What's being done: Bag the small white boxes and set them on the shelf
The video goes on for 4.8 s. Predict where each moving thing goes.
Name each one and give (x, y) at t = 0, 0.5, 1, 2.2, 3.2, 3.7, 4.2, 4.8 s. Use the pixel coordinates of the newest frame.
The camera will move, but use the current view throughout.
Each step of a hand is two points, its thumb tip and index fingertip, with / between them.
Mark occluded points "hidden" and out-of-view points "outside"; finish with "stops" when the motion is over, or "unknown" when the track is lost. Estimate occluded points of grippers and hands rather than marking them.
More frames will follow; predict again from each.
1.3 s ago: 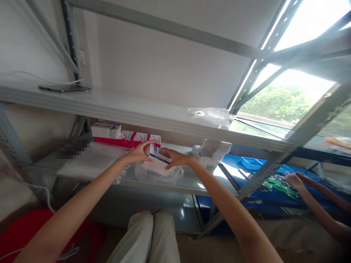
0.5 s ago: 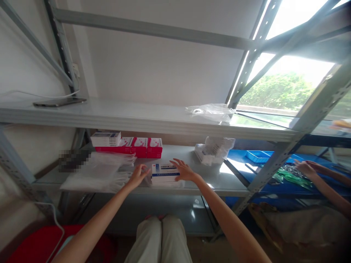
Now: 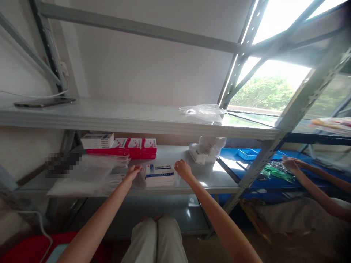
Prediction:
stack of small white boxes with blue print: (160, 175) (160, 175) (160, 175) (160, 175) (160, 175) (148, 175) (148, 174) (152, 171)
clear plastic bag: (159, 177) (157, 175) (156, 173) (153, 170) (150, 168) (146, 168) stops
left hand: (144, 166)/(139, 169) (138, 169)/(140, 168) (139, 163)/(140, 166) (128, 174)/(129, 175) (138, 148)/(138, 152) (137, 164)/(137, 150) (137, 163)/(135, 150) (133, 167)/(136, 153)
right hand: (177, 167)/(175, 168) (173, 162)/(173, 163) (170, 160)/(168, 162) (176, 165)/(173, 165) (177, 145)/(181, 139) (145, 172)/(141, 163) (148, 178)/(141, 162) (155, 176)/(147, 160)

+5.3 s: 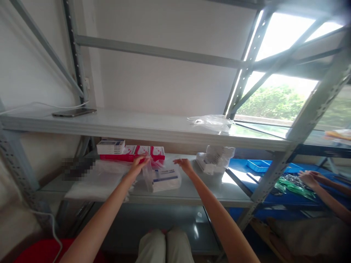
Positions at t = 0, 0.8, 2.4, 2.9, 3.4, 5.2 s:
stack of small white boxes with blue print: (165, 180) (165, 180) (165, 180) (165, 180) (165, 180) (164, 190)
clear plastic bag: (162, 175) (168, 176) (165, 179) (166, 182) (166, 181) (161, 193)
left hand: (150, 158)/(149, 157) (169, 156)/(167, 156) (171, 167)/(176, 160) (165, 172)/(162, 171) (165, 168)/(164, 169) (159, 197)/(154, 195)
right hand: (177, 160)/(174, 161) (170, 153)/(168, 154) (166, 164)/(165, 171) (169, 171)/(163, 172) (166, 170)/(163, 168) (178, 200)/(170, 198)

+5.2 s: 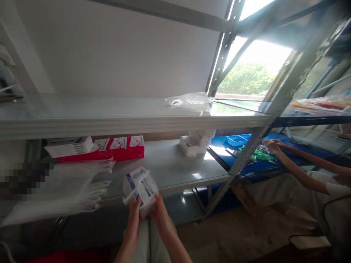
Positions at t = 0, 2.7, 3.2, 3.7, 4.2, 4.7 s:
stack of small white boxes with blue print: (140, 189) (194, 146) (195, 145) (196, 145) (194, 146) (192, 146)
clear plastic bag: (140, 191) (194, 144) (195, 144) (196, 144) (194, 145) (190, 143)
left hand: (138, 196)/(134, 192) (202, 154)/(203, 150) (193, 152)/(190, 146) (196, 154)/(195, 148) (192, 152)/(195, 149) (136, 181)/(137, 172)
right hand: (158, 196)/(151, 193) (195, 151)/(195, 147) (196, 150)/(199, 147) unknown

